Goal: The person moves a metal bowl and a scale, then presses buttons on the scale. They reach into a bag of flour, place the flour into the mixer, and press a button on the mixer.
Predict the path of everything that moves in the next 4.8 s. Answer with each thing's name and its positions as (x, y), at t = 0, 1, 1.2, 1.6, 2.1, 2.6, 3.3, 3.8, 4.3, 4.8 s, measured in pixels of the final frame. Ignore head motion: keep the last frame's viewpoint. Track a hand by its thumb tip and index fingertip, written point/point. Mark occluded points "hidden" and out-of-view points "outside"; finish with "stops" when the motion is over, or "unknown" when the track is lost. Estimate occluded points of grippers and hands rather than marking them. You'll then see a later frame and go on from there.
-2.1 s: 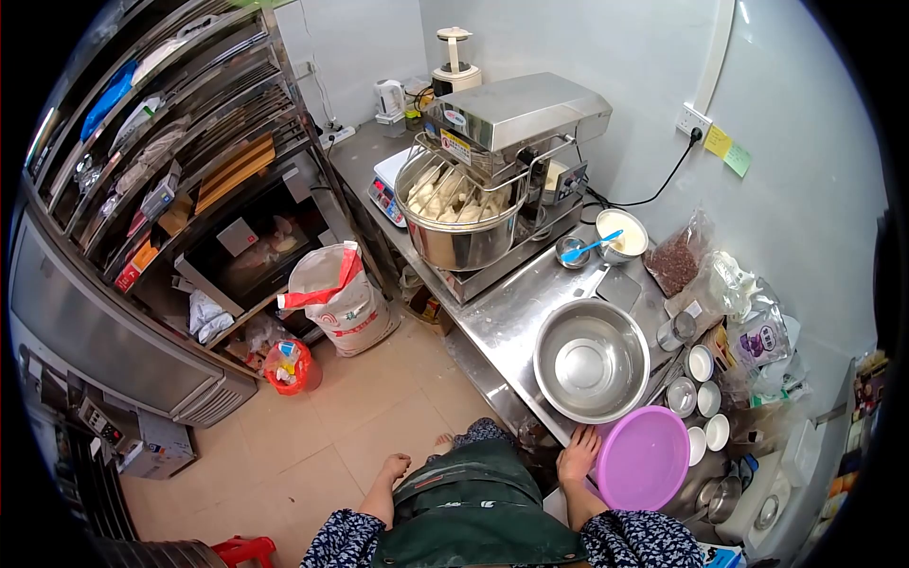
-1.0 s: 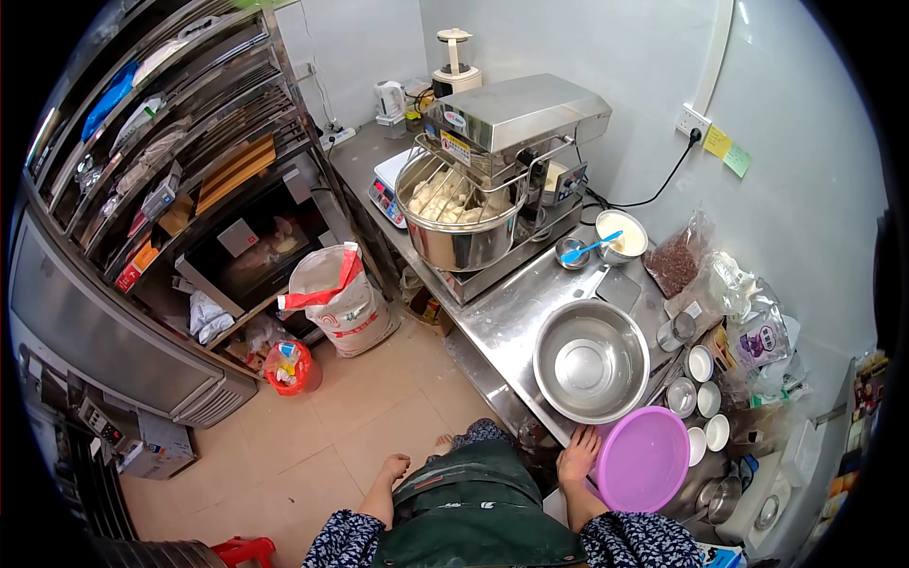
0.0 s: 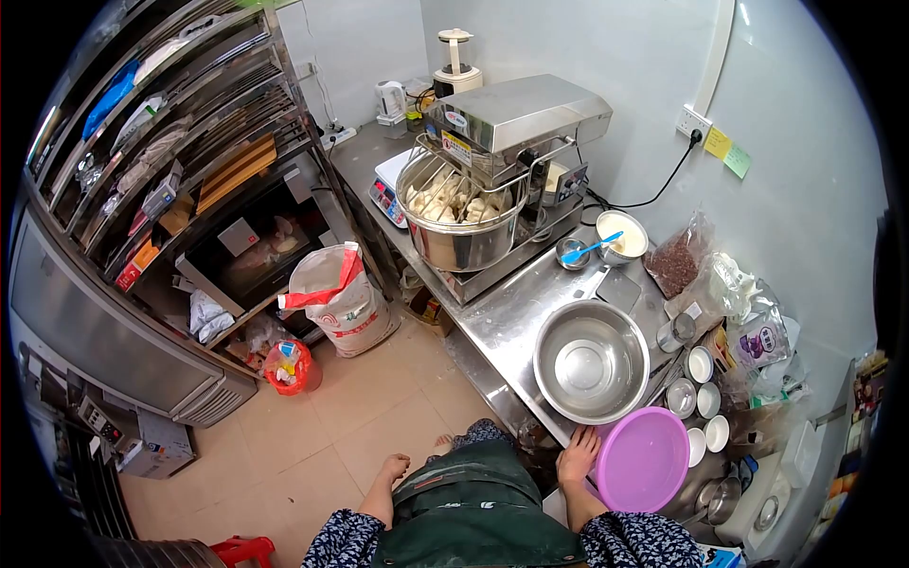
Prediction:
left hand: (410, 462)/(410, 460) (410, 462)/(411, 460) (410, 462)/(411, 460) (410, 462)/(410, 460) (409, 462)/(410, 459) (409, 462)/(410, 459) (410, 461)/(412, 458) (415, 454)/(417, 452) (421, 411)/(422, 409) (399, 391)/(400, 393)

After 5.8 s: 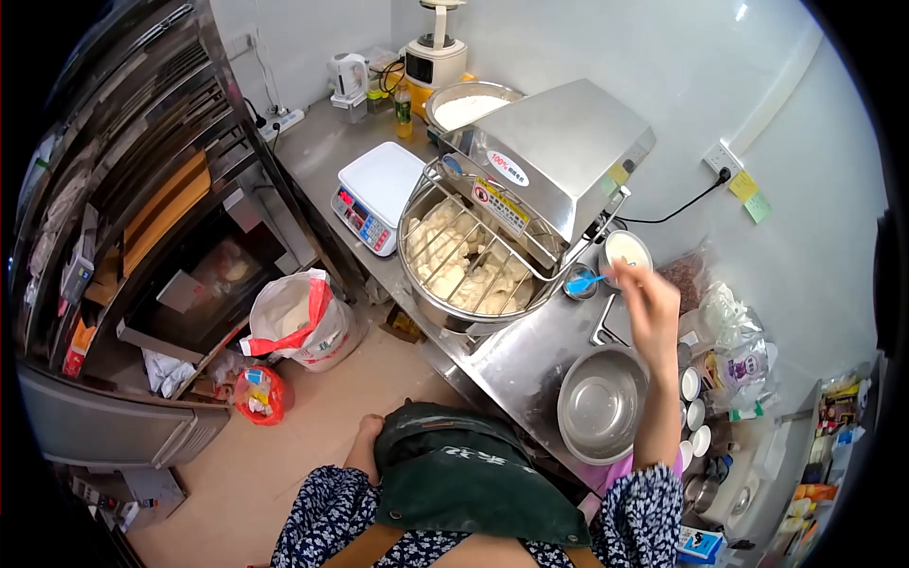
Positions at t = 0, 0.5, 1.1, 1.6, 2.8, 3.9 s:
left hand: (381, 420)/(383, 423) (374, 431)/(373, 431) (538, 423)/(541, 329) (540, 403)/(571, 329) (369, 442)/(369, 446) (376, 432)/(374, 433)
right hand: (631, 282)/(620, 263) (656, 182)/(611, 158) (556, 377)/(553, 301) (536, 406)/(561, 340) (555, 214)/(559, 183) (569, 208)/(564, 183)

